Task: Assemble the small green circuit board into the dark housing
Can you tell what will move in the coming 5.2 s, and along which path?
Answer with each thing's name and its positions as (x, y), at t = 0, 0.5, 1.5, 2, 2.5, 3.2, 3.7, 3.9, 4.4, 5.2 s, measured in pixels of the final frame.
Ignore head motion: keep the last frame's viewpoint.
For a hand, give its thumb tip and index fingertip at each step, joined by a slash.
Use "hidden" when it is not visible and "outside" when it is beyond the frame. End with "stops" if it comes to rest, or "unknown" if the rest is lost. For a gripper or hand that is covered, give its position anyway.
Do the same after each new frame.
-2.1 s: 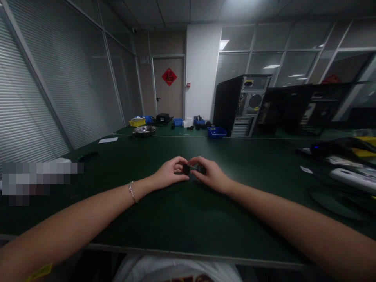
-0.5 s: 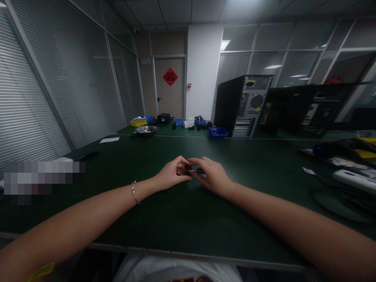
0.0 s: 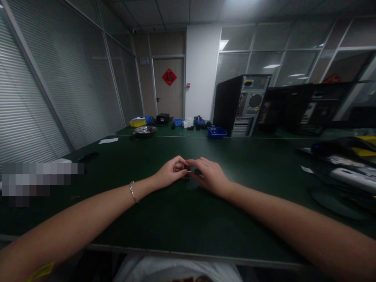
small dark housing: (186, 168) (185, 169) (184, 169) (184, 169) (184, 168) (185, 168) (186, 169) (186, 169) (183, 165) (179, 164)
small dark-handled screwdriver: (196, 172) (196, 168) (193, 169) (192, 169) hidden hidden hidden hidden (190, 168) (187, 170)
left hand: (190, 172)/(187, 167) (186, 175)/(187, 168) (186, 170)/(192, 169) (188, 173)/(191, 166) (187, 172)/(191, 168) (187, 171)/(191, 167) (187, 173)/(192, 168) (187, 172)/(191, 168) (185, 168)/(186, 158) (183, 171)/(182, 165)
right hand: (191, 175)/(186, 164) (193, 171)/(188, 164) (193, 170)/(194, 177) (193, 170)/(196, 177) (193, 171)/(194, 177) (192, 172)/(193, 177) (192, 174)/(194, 179) (192, 173)/(194, 178) (193, 171)/(195, 176) (190, 172)/(191, 177)

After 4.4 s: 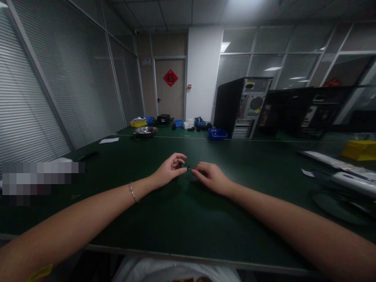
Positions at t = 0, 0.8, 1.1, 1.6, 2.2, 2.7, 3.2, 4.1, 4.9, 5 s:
small dark housing: (184, 166) (180, 165) (183, 166) (185, 168) (185, 172) (187, 169) (189, 170) (185, 167) (186, 174) (186, 174)
small dark-handled screwdriver: (191, 169) (189, 171) (189, 172) (192, 168) (193, 173) (194, 170) (195, 170) (198, 165) (213, 184) (211, 183)
left hand: (187, 170)/(187, 159) (184, 173)/(183, 166) (185, 171)/(186, 163) (184, 168)/(191, 164) (189, 177)/(193, 170) (188, 172)/(193, 167) (187, 171)/(192, 166) (186, 169)/(189, 164) (188, 179)/(191, 173) (188, 179)/(191, 173)
right hand: (194, 172)/(196, 178) (191, 174)/(192, 178) (191, 173)/(192, 177) (193, 170)/(193, 175) (195, 175)/(195, 181) (196, 171)/(195, 177) (195, 172)/(194, 177) (199, 166)/(198, 170) (215, 193)/(207, 191) (214, 192)/(207, 195)

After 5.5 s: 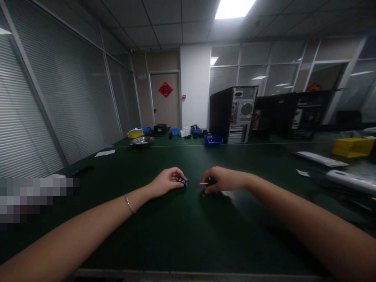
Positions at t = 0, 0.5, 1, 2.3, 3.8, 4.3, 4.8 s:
small green circuit board: (203, 193) (197, 186) (192, 179) hidden hidden hidden hidden
small dark-handled screwdriver: (209, 183) (208, 189) (200, 179) (194, 185) (195, 175) (195, 171) (196, 176)
left hand: (185, 187)/(185, 178) (185, 185)/(187, 178) (186, 184)/(189, 172) (187, 184)/(189, 175) (185, 180)/(190, 172) (186, 180)/(191, 172) (184, 179)/(188, 172)
right hand: (207, 193)/(203, 189) (207, 199)/(205, 191) (196, 184)/(192, 177) (194, 189)/(188, 180) (194, 178)/(189, 176) (192, 172)/(190, 175) (195, 178)/(194, 181)

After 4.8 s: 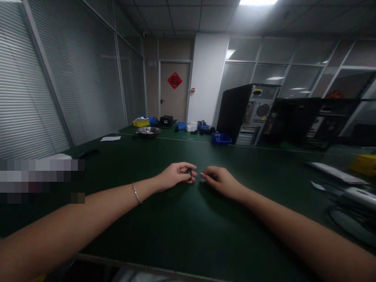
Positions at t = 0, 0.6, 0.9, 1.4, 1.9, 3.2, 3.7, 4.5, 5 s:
small dark housing: (190, 174) (186, 173) (174, 165) (178, 163) (179, 164) (180, 168) (179, 165) (177, 164) (176, 167)
small green circuit board: hidden (187, 173) (174, 165) (177, 163) (179, 164) (180, 167) (178, 165) stops
small dark-handled screwdriver: (205, 175) (210, 169) (201, 161) (189, 159) (186, 163) (186, 170) (186, 166) (185, 165) (184, 169)
left hand: (194, 176)/(197, 169) (189, 178)/(192, 171) (174, 169)/(180, 161) (176, 160)/(181, 162) (177, 164)/(183, 164) (179, 164)/(183, 167) (178, 161)/(181, 163) (178, 164)/(182, 161) (179, 170)/(185, 165)
right hand: (204, 177)/(202, 179) (208, 172)/(205, 168) (202, 164)/(197, 160) (191, 162)/(185, 160) (190, 166)/(181, 163) (188, 170)/(187, 176) (189, 167)/(185, 173) (188, 167)/(181, 167) (187, 169)/(184, 174)

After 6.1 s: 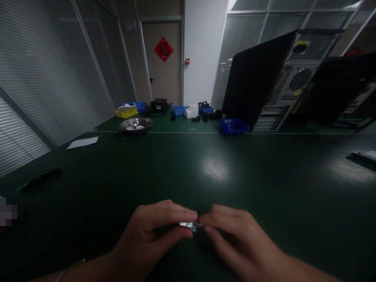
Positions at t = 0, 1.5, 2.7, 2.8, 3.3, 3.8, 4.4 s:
small dark housing: (188, 226) hidden hidden (188, 240) (190, 239) (186, 238) (188, 222)
small green circuit board: (187, 226) hidden hidden hidden hidden hidden (199, 230)
small dark-handled screwdriver: (201, 226) hidden (206, 213) (206, 218) (206, 220) (201, 236) (210, 228)

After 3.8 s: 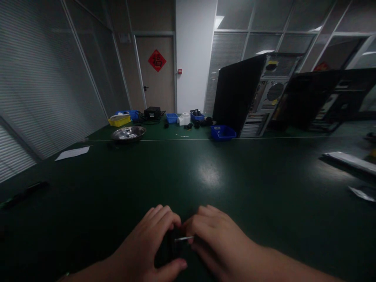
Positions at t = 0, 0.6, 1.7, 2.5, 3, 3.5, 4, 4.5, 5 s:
small dark housing: (175, 241) (177, 225) (189, 213) (188, 216) (187, 218) (184, 215) (185, 210) (182, 209) (183, 208)
small green circuit board: hidden (187, 232) (193, 213) hidden hidden (185, 218) (183, 214) (182, 209) (183, 207)
small dark-handled screwdriver: (189, 238) (197, 229) (214, 224) (212, 211) (212, 204) (206, 217) (197, 208) (192, 213) (195, 209)
left hand: (178, 259)/(180, 237) (175, 242)/(186, 213) (200, 229)/(195, 207) (195, 229)/(191, 215) (190, 227)/(192, 210) (189, 227)/(189, 210) (188, 213)/(192, 197) (187, 213)/(194, 202) (188, 215)/(193, 203)
right hand: (198, 249)/(188, 248) (194, 241)/(193, 235) (204, 224)/(205, 225) (197, 234)/(188, 229) (197, 212)/(197, 221) (194, 225)/(193, 233) (198, 212)/(196, 229) (196, 218)/(195, 227) (198, 211)/(198, 224)

